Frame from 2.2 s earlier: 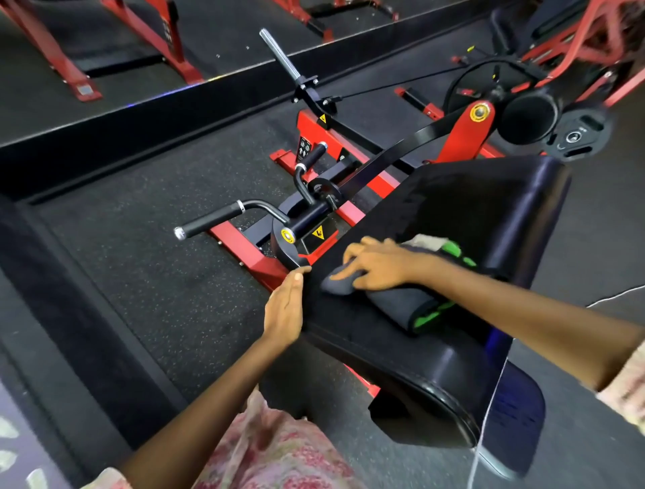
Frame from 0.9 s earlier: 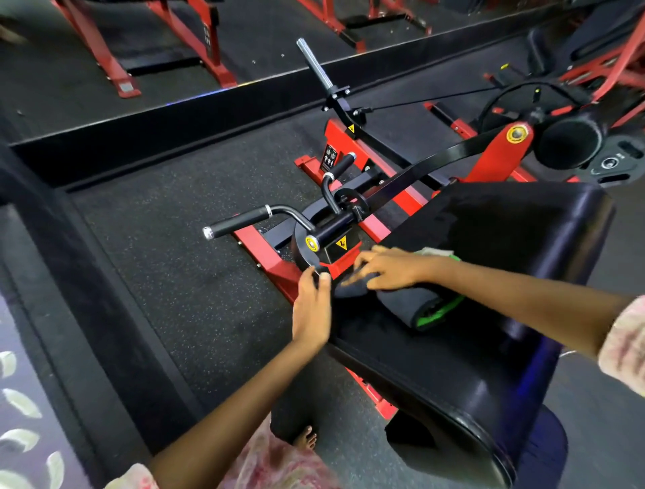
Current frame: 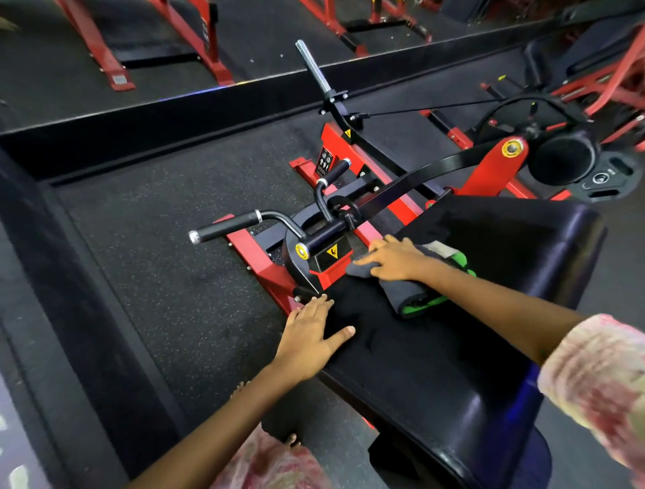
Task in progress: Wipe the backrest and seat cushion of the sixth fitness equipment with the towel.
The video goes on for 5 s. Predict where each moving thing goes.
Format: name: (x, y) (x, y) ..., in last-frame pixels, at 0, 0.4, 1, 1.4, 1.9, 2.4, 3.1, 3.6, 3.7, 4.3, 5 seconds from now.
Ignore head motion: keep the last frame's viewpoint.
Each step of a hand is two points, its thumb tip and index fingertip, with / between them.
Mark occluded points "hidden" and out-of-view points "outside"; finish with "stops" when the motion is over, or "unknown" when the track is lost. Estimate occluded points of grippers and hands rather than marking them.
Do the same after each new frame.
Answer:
gray and green towel: (413, 280) (424, 303) (465, 277) (446, 265) (420, 282) (432, 276) (479, 319) (502, 301) (489, 343) (527, 432) outside
left hand: (351, 324)/(332, 292) (354, 323)/(334, 294) (381, 307)/(364, 276) (379, 303)/(364, 276) (378, 299)/(364, 275) (379, 302)/(365, 275) (366, 288)/(368, 279) (367, 289)/(365, 283) (367, 289)/(366, 285) (392, 338)/(367, 315) (466, 444)/(470, 411)
right hand: (372, 265)/(353, 259) (374, 292)/(345, 288) (424, 257)/(403, 248) (411, 242)/(394, 237) (380, 265)/(357, 263) (396, 259)/(374, 255) (421, 308)/(388, 306) (455, 277)/(431, 267) (432, 320)/(395, 314) (476, 423)/(420, 387) outside

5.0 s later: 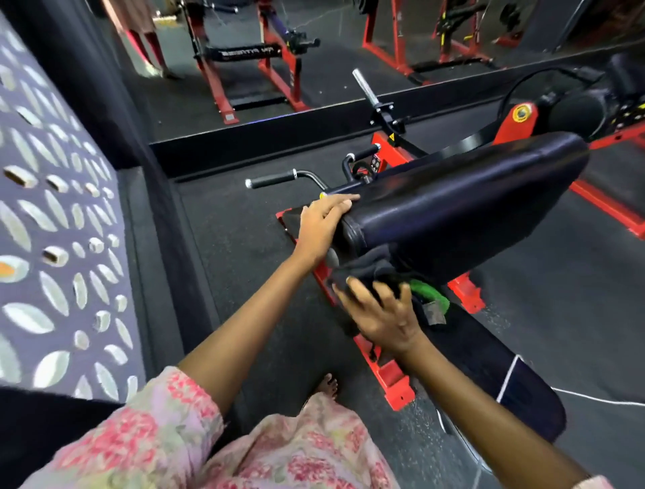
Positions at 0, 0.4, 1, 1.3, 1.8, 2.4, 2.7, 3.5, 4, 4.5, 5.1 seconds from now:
gray and green towel: (391, 289) (388, 306) (383, 323) (370, 315) (368, 307) (399, 273) (435, 250) (493, 223) (513, 218) (510, 213) (534, 204)
left hand: (346, 201)/(361, 196) (374, 234)/(359, 210) (355, 223)/(356, 214) (334, 206)/(360, 213) (352, 196)/(371, 203) (392, 159)/(383, 180) (420, 166)/(413, 172) (449, 193)/(425, 172) (498, 187)/(471, 160) (525, 171)/(495, 142) (551, 169)/(525, 139)
right hand: (356, 296)/(340, 280) (355, 311)/(341, 296) (356, 332)/(339, 319) (355, 308)/(340, 282) (365, 285)/(362, 256) (386, 238)/(386, 209) (440, 201)/(444, 185) (502, 177)/(499, 165) (522, 174)/(524, 160) (517, 167)/(513, 154) (547, 161)/(546, 149)

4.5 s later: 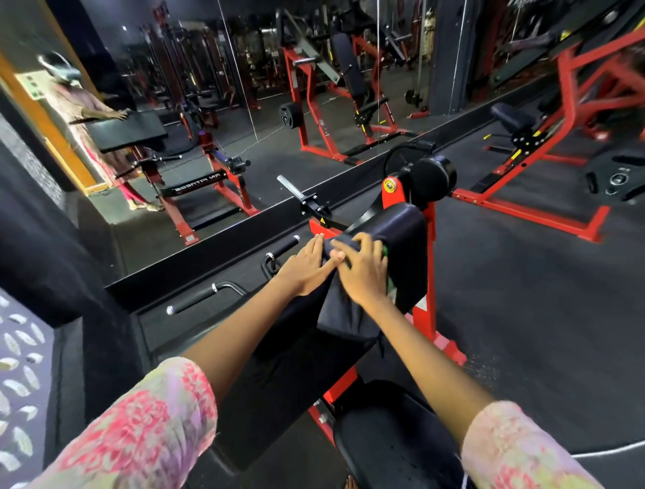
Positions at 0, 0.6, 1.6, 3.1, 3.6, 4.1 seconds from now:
gray and green towel: (351, 292) (382, 273) (394, 256) (408, 276) (380, 300) (396, 317)
left hand: (341, 255)/(319, 233) (368, 245)/(349, 222) (370, 250)/(351, 224) (404, 230)/(402, 208) (402, 228)/(404, 208) (400, 226)/(403, 207)
right hand: (336, 252)/(336, 239) (373, 235)/(374, 224) (388, 217)/(394, 208) (420, 247)/(429, 247) (410, 273)/(423, 278) (421, 291)/(433, 296)

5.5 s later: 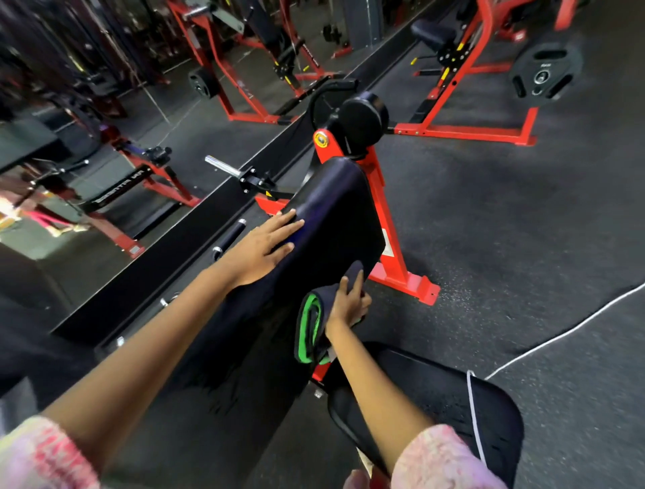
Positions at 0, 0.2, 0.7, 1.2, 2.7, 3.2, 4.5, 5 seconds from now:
gray and green towel: (324, 315) (289, 358) (273, 362) (279, 341) outside outside outside (198, 486)
left hand: (297, 243)/(302, 217) (261, 281)/(265, 248) (236, 277)/(247, 260) (213, 282)/(227, 276) (55, 417)/(132, 382) (80, 421)/(127, 373) (174, 402)/(136, 369) (196, 403)/(160, 342)
right hand: (348, 274)/(364, 274) (301, 311)/(317, 302) (275, 311)/(284, 284) (264, 296)/(259, 269) (148, 455)/(151, 413) (139, 485)/(148, 440) (189, 466)/(219, 425) (229, 425)/(257, 400)

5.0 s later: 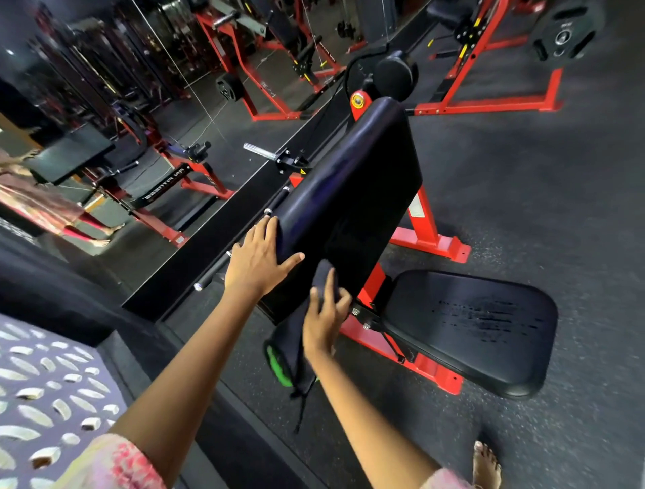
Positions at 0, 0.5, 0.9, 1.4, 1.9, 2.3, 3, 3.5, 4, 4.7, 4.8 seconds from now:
gray and green towel: (299, 331) (308, 337) (306, 294) (312, 279) (312, 282) (327, 283) (356, 282) (373, 261) (379, 264) (390, 234) (386, 241)
left hand: (302, 253)/(273, 215) (302, 252)/(280, 209) (304, 244)/(283, 209) (306, 221)/(291, 200) (306, 213)/(293, 200) (338, 196)/(327, 166) (358, 185)/(352, 157) (360, 185)/(349, 166) (360, 186)/(348, 167) (360, 188)/(352, 161) (360, 188)/(353, 160)
right hand: (319, 287)/(335, 276) (324, 293)/(339, 283) (321, 251)/(337, 238) (329, 230)/(342, 220) (324, 235)/(336, 225) (344, 247)/(358, 236) (374, 240)/(378, 241) (389, 217)/(398, 219) (389, 224)/(397, 228) (403, 202)/(414, 201) (400, 204)/(410, 206)

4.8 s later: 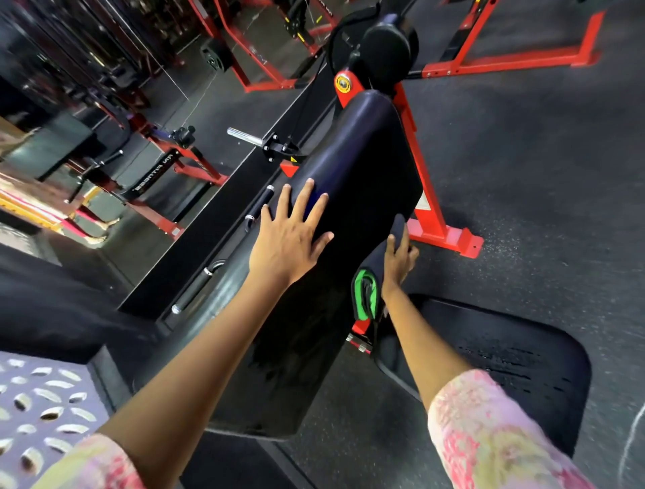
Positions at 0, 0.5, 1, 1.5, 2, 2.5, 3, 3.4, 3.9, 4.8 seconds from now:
gray and green towel: (375, 273) (294, 411) (243, 447) (239, 383) (262, 372) (298, 391) (366, 464) (429, 448) (526, 462) (548, 436)
left hand: (331, 231)/(320, 191) (296, 245)/(302, 223) (223, 288)/(237, 270) (179, 269)/(227, 272) (206, 289)/(241, 285) (261, 346)/(258, 320) (357, 396)/(378, 404) (410, 397)/(424, 398) (497, 446)/(490, 445) (510, 459)/(496, 448)
right hand: (391, 230)/(406, 227) (312, 362)/(332, 348) (271, 384)/(297, 357) (237, 337)/(249, 302) (270, 320)/(292, 292) (315, 350)/(330, 326) (351, 403)/(358, 365) (425, 407)/(442, 398) (538, 424)/(536, 405) (508, 428)/(509, 394)

